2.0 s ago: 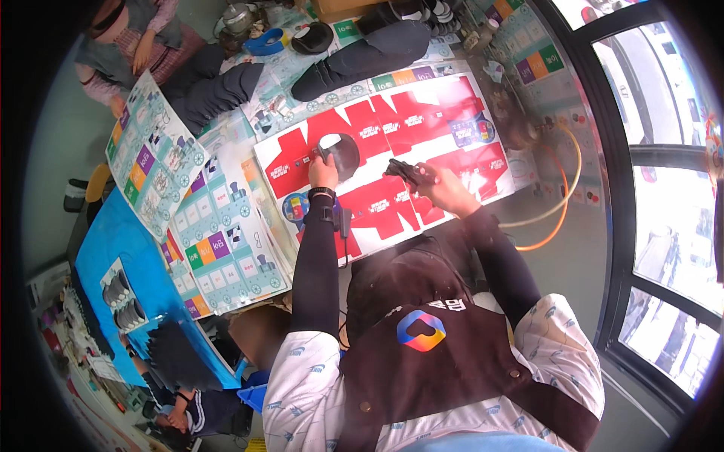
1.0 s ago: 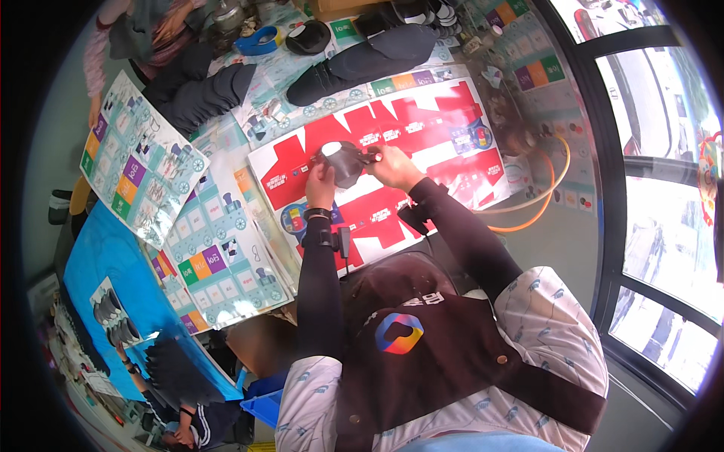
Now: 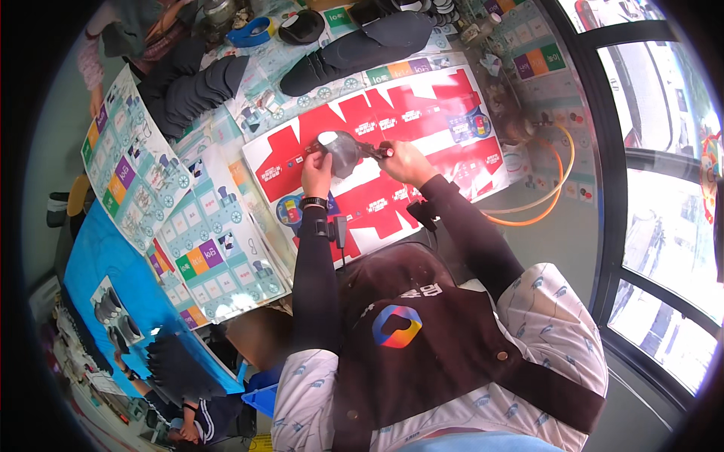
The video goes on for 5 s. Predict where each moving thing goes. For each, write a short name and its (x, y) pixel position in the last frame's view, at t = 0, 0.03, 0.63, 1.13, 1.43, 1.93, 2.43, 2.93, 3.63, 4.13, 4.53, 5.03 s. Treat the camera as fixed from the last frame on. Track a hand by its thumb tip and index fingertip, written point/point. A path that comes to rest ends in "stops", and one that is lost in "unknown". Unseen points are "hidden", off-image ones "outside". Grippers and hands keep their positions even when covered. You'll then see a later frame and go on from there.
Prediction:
black spray gun with hoses: (378, 151) (379, 152) (370, 159) (369, 168) (371, 147) (373, 156) (393, 159) (390, 151) (395, 161) (355, 153) (354, 146) (352, 146)
black shoe piece with white patch: (338, 153) (339, 152) (334, 154) (333, 155) (333, 156) (331, 157) (337, 154) (329, 157) (332, 153) (325, 155) stops
left hand: (329, 153)/(324, 155) (330, 152)/(325, 154) (318, 155)/(316, 157) (321, 154)/(317, 156) (322, 155)/(317, 156) (325, 156)/(315, 161) (329, 154)/(319, 161) (320, 95)/(294, 62) (322, 158)/(316, 167) (312, 154)/(314, 161) (302, 156)/(306, 157) (298, 162)/(298, 159)
right hand: (383, 152)/(381, 150) (384, 152)/(381, 151) (378, 160)/(375, 159) (378, 169)/(375, 171) (379, 153)/(374, 151) (376, 173)/(374, 165) (393, 173)/(388, 159) (396, 172)/(387, 156) (402, 176)/(399, 167) (362, 165)/(357, 154) (360, 146)/(358, 152) (357, 153)/(359, 157)

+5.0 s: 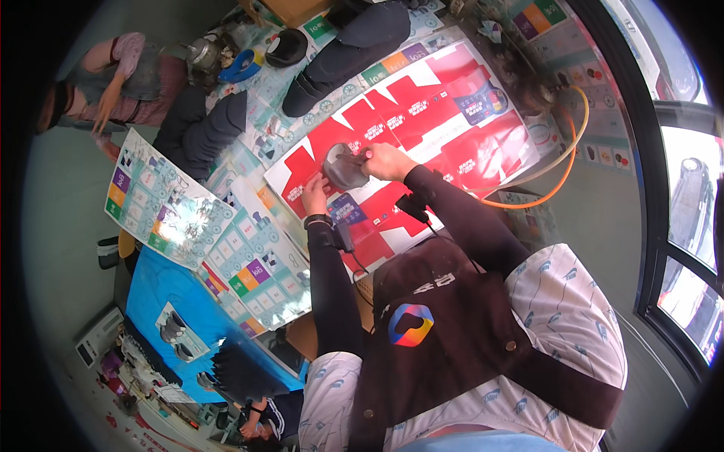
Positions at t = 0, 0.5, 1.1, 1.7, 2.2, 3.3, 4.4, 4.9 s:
black spray gun with hoses: (361, 156) (361, 158) (365, 164) (366, 169) (369, 151) (419, 165) (457, 179) (431, 160)
black shoe piece with white patch: (344, 166) (344, 166) (344, 167) (344, 167) (347, 164) (284, 285) (315, 206) (315, 206)
teal train-print sheet: (164, 203) (164, 203) (164, 203) (164, 203) (164, 203) (164, 203) (176, 200) (260, 267)
left hand: (320, 177)/(321, 172) (315, 180)/(316, 176) (320, 174)/(318, 175) (324, 174)/(321, 174) (337, 167)/(335, 173) (290, 294)/(292, 293) (215, 240)/(220, 235) (298, 318)/(292, 313)
right hand: (366, 162)/(371, 164) (364, 165)/(365, 164) (368, 171)/(369, 168) (372, 169)/(375, 170) (379, 156)/(376, 151) (429, 178)/(420, 168) (464, 195)/(457, 182) (434, 177)/(429, 166)

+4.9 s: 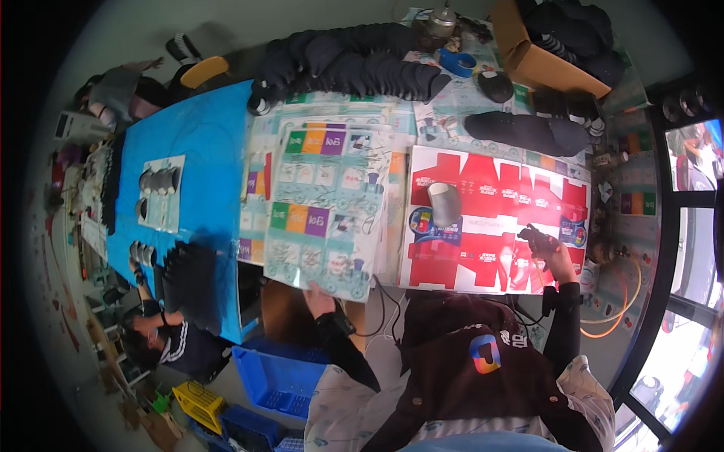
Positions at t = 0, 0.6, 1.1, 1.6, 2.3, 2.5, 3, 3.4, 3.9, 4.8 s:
black spray gun with hoses: (540, 242) (543, 253) (542, 258) (547, 263) (533, 267) (536, 263) (549, 288) (552, 275) (528, 265) (513, 255)
black shoe piece with white patch: (445, 203) (445, 203) (428, 200) (285, 152) (281, 147) (298, 138) stops
black shoe piece with white patch: hidden hidden hidden hidden (468, 127) (468, 127) (481, 126) (402, 179) (403, 282) (468, 220)
left hand: (313, 281)/(308, 273) (339, 243)/(328, 253) (456, 199)/(406, 190) (306, 137)/(281, 160) (292, 131)/(263, 144) (426, 113)/(400, 79) (477, 135)/(475, 105) (391, 172)/(401, 166) (401, 283)/(406, 277) (466, 220)/(455, 215)
right hand: (534, 254)/(533, 244) (549, 267)/(552, 253) (541, 269)/(544, 255) (546, 275)/(545, 265) (532, 278)/(536, 265) (534, 274)/(537, 265) (544, 297)/(548, 288) (552, 284)/(553, 275) (529, 275)/(528, 268) (515, 265)/(514, 258)

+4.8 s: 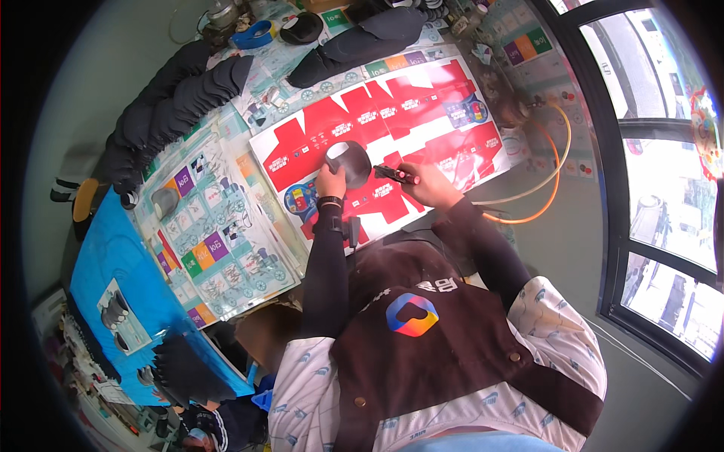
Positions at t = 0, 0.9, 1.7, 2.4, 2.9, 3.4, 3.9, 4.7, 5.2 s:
black spray gun with hoses: (397, 175) (384, 159) (390, 164) (390, 168) (391, 161) (391, 175) (368, 155) (357, 162) (359, 165)
black shoe piece with white patch: (348, 164) (350, 167) (352, 165) (351, 166) (354, 164) (354, 165) (342, 171) stops
left hand: (343, 167)/(332, 168) (336, 170)/(334, 169) (339, 169)/(336, 168) (336, 171)/(336, 169) (344, 166)/(340, 166) (345, 163)/(338, 166) (323, 171)/(323, 173) (308, 179)/(308, 178) (311, 175)/(312, 174)
right hand: (404, 184)/(401, 177) (385, 160)/(384, 160) (394, 163)/(392, 166) (394, 173)/(390, 173) (397, 164)/(392, 165) (398, 174)/(397, 176) (374, 158)/(372, 161) (361, 165)/(360, 162) (359, 169)/(362, 168)

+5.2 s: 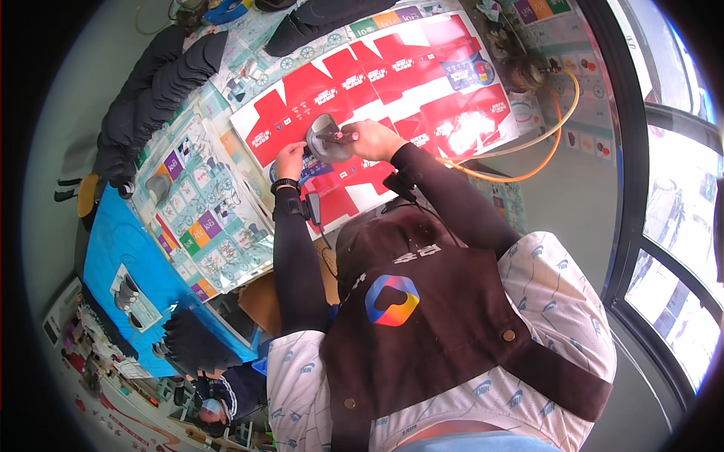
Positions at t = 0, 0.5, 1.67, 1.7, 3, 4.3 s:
black spray gun with hoses: (342, 137) (350, 144) (409, 103) (405, 98) (395, 82) (374, 109)
black shoe piece with white patch: (327, 139) (330, 137) (331, 147) (318, 153) (272, 304) (172, 210)
left hand: (298, 145)/(301, 144) (305, 142)/(307, 141) (318, 150)/(314, 152) (307, 158)/(303, 160) (283, 312)/(276, 304) (180, 244)/(178, 251)
right hand: (341, 142)/(346, 139) (356, 149)/(353, 147) (417, 113)/(402, 105) (414, 108)/(402, 102) (402, 88)/(389, 87) (406, 114)/(397, 114)

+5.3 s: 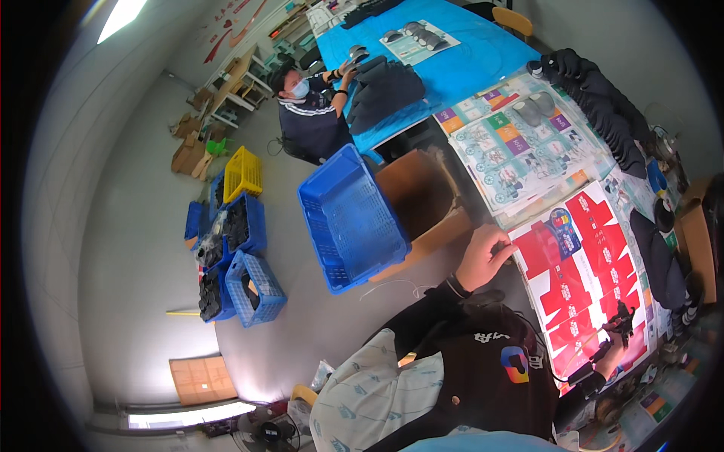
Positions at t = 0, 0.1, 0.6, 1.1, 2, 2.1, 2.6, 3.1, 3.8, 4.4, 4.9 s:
black spray gun with hoses: (620, 323) (616, 330) (593, 362) (597, 343) (593, 359) (592, 355) (575, 336) (580, 318) (586, 287) (586, 293) (588, 299)
black shoe piece with white patch: (640, 224) (640, 224) (640, 224) (640, 224) (627, 225) (564, 216) (518, 259) (554, 267) (552, 270) (558, 275) (559, 279)
left hand: (509, 243)/(504, 245) (506, 243)/(501, 248) (533, 236)/(525, 248) (636, 262)/(654, 219) (649, 248)/(653, 241) (599, 224)/(602, 226) (531, 254)/(522, 253) (567, 265)/(565, 254) (563, 265)/(565, 257) (568, 272)/(571, 261) (570, 275)/(572, 263)
right hand: (614, 332)/(612, 326) (607, 341)/(607, 333) (582, 369)/(588, 361) (588, 353)/(595, 346) (583, 366)/(592, 361) (583, 362)/(591, 356) (566, 344)/(573, 340) (577, 323)/(577, 322) (588, 291)/(587, 291) (589, 293)/(585, 294) (585, 303)/(585, 303)

